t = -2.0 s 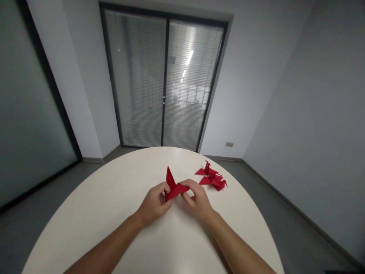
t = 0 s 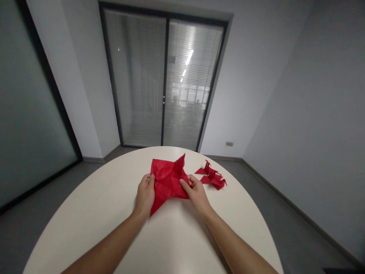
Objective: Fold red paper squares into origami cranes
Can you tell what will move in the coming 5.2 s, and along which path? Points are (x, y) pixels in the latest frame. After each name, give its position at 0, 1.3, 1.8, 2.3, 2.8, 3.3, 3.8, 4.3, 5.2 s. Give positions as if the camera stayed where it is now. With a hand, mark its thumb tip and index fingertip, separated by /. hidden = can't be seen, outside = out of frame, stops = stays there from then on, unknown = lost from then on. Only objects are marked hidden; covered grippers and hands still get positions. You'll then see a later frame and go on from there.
red origami paper: (169, 180) (148, 182) stops
red origami paper: (218, 183) hidden (197, 182) (179, 186) (174, 184) (172, 181) (173, 179) (171, 182) (172, 185)
left hand: (155, 173)/(157, 177) (133, 174)/(128, 168) (160, 187)/(159, 179) (180, 194)/(181, 195) (170, 183)/(177, 199) (171, 183)/(174, 192) (167, 186)/(171, 185) (160, 183)/(165, 174) (168, 189)/(171, 188)
right hand: (180, 179)/(182, 184) (201, 180)/(201, 176) (200, 178)/(201, 179) (183, 179)/(182, 182) (180, 184)/(181, 171) (177, 186)/(176, 176) (181, 181)/(179, 178) (179, 195)/(182, 187) (177, 188)/(176, 184)

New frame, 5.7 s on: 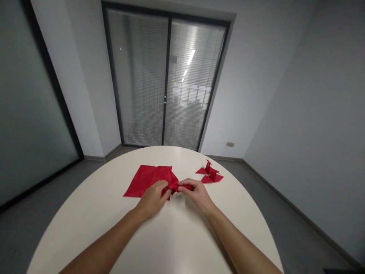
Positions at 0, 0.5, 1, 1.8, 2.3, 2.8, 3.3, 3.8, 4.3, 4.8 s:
left hand: (171, 189)/(170, 194) (175, 188)/(174, 187) (174, 188)/(174, 193) (172, 180)/(173, 192) (174, 185)/(171, 200) (176, 184)/(171, 194) (178, 191)/(171, 205) (176, 185)/(171, 195) (174, 187)/(172, 186) (172, 185)/(173, 186)
right hand: (178, 188)/(177, 184) (179, 188)/(180, 182) (181, 188)/(179, 181) (177, 190)/(175, 184) (180, 189)/(179, 184) (182, 188)/(177, 183) (179, 186)/(174, 178) (183, 191)/(176, 177) (181, 191)/(176, 181) (185, 184)/(179, 180)

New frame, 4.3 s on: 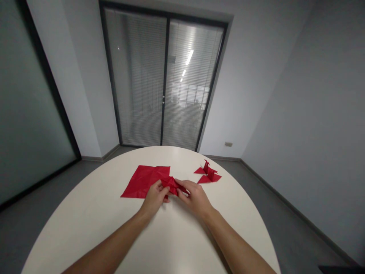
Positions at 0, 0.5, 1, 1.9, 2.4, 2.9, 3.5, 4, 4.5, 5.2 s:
red origami paper: (172, 185) (173, 186) (176, 192) (178, 193) (171, 190) (173, 183) (174, 180) (178, 180) (179, 176) (184, 179)
left hand: (172, 187)/(170, 185) (170, 185)/(171, 186) (173, 188)/(170, 194) (169, 188)/(169, 183) (162, 181)/(164, 185) (165, 180)/(165, 189) (165, 178)/(167, 187) (170, 183)/(173, 179) (168, 183)/(168, 175) (168, 183)/(168, 184)
right hand: (179, 190)/(173, 181) (183, 184)/(177, 180) (181, 187)/(177, 184) (186, 184)/(182, 185) (179, 188)/(176, 185) (187, 182)/(182, 182) (178, 192)/(171, 192) (174, 191)/(171, 188) (182, 179)/(181, 182) unknown

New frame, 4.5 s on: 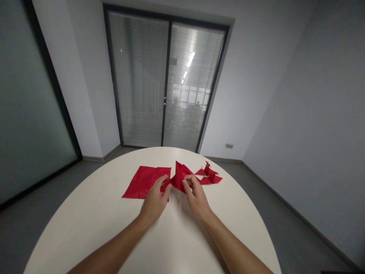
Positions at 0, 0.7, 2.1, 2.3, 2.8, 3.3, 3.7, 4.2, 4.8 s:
red origami paper: (181, 177) (186, 180) (176, 178) (171, 173) (175, 182) (173, 182) (174, 182) (173, 179) (178, 183)
left hand: (170, 184)/(169, 177) (170, 184)/(170, 185) (174, 184)/(173, 181) (174, 182)/(173, 178) (181, 191)/(182, 185) (180, 193)/(181, 193) (180, 195)/(183, 193) (181, 193)/(182, 193) (171, 185)/(170, 184)

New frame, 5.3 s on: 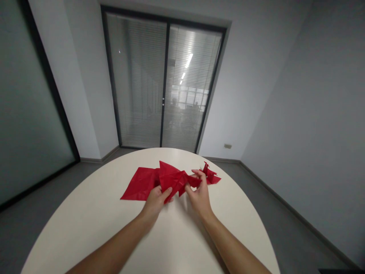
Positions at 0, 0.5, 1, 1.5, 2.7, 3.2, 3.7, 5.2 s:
red origami paper: (175, 180) (177, 183) (175, 183) (178, 190) (170, 183) (167, 193) (143, 187) (144, 184)
red origami paper: (212, 179) (212, 179) (212, 179) (212, 179) (212, 179) (212, 179) (203, 182) (170, 200)
left hand: (175, 187)/(175, 187) (174, 185)/(171, 188) (164, 179)/(163, 185) unknown
right hand: (187, 181)/(192, 172) (194, 182)/(192, 174) (192, 181)/(188, 174) (186, 184)/(180, 182) (189, 175)/(187, 180) (193, 172)/(190, 176) (206, 176)/(207, 176) (171, 203)/(172, 202)

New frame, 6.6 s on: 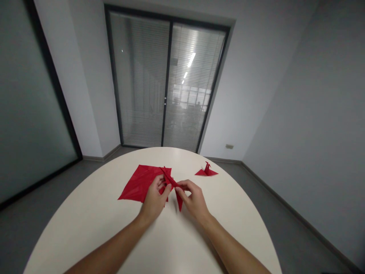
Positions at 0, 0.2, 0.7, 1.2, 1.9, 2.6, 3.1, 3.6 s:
red origami paper: (173, 186) (171, 189) (174, 193) (174, 188) (177, 203) (176, 194) stops
left hand: (172, 184)/(169, 178) (169, 182)/(165, 180) (172, 183)/(170, 181) (176, 191)/(171, 179) (178, 197)/(180, 196) (173, 184)/(172, 188) (171, 184)/(170, 185) (170, 190)/(157, 171)
right hand: (177, 188)/(175, 185) (178, 191)/(175, 188) (176, 188)/(176, 190) (177, 185)/(178, 184) (178, 184)/(176, 182) (180, 185)/(179, 183) (183, 189)/(177, 188) (186, 188)/(179, 187)

